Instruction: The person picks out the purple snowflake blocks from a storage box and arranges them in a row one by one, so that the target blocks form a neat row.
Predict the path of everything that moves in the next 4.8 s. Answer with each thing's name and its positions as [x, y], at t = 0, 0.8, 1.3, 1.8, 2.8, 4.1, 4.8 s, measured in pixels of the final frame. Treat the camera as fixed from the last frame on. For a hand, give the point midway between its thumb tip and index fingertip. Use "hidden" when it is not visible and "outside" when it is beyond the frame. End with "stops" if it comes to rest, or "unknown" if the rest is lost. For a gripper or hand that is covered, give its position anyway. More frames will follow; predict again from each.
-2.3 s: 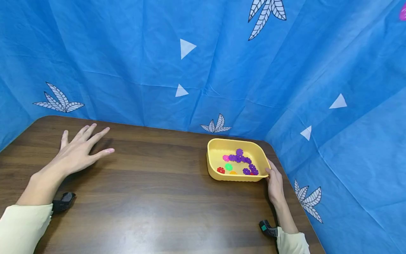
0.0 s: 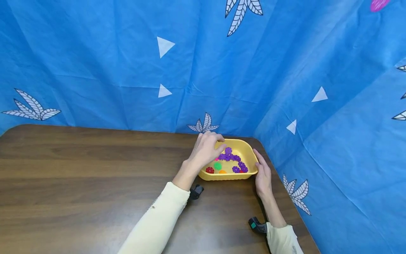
purple snowflake block: [221, 157] hidden hidden [220, 148] [187, 154] [183, 155] [183, 155]
left hand: [225, 145] [223, 164] [219, 162] [222, 150] [181, 154] [213, 144] [240, 165]

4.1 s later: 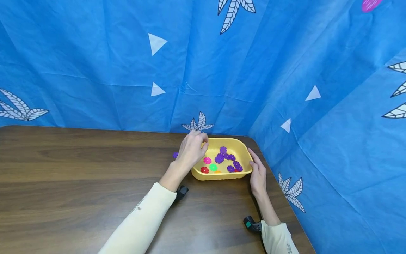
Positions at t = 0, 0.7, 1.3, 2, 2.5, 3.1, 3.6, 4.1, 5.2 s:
purple snowflake block: [231, 169] [231, 169] hidden hidden [235, 159] [179, 142] [164, 155] stops
left hand: [207, 144] [235, 165] [233, 168] [233, 167] [233, 157] [181, 139] [165, 153] [164, 152] [221, 146]

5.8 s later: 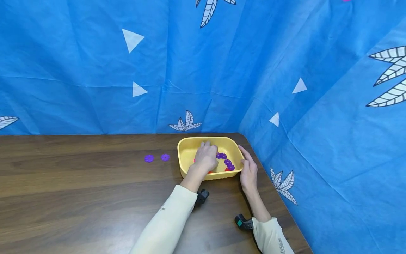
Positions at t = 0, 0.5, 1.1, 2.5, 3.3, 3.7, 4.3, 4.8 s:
purple snowflake block: hidden hidden hidden [140, 154] [133, 159] stops
left hand: [216, 160] [214, 161] [216, 159] [138, 153] [131, 153] [153, 140] [200, 144] [214, 165]

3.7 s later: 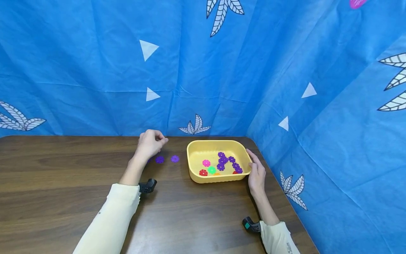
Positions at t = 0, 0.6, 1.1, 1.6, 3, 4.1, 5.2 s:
purple snowflake block: [221, 167] [221, 167] hidden hidden [135, 157] stops
left hand: [164, 142] [208, 146] [222, 167] [223, 165] [135, 155] [163, 141] [224, 165]

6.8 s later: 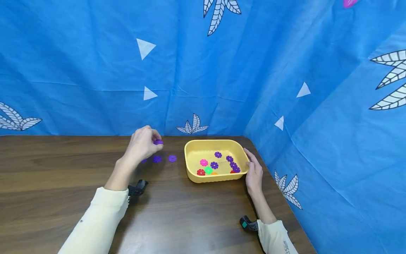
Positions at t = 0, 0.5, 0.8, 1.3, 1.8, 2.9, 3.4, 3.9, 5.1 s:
purple snowflake block: [158, 143] [118, 155] [118, 158] stops
purple snowflake block: [214, 165] [214, 165] [214, 165] [214, 165] [214, 165] hidden hidden [210, 159] [117, 150]
left hand: [158, 144] [116, 157] [117, 161] [135, 141] [178, 143] [213, 164] [214, 164] [212, 155] [114, 147]

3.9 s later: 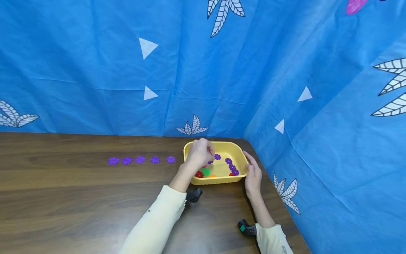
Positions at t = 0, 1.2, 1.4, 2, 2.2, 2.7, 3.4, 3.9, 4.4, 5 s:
purple snowflake block: [210, 162] [115, 151] [105, 154] [100, 161] stops
left hand: [212, 158] [113, 147] [102, 152] [95, 159] [95, 155] [119, 141] [181, 143] [217, 151] [238, 171] [232, 175]

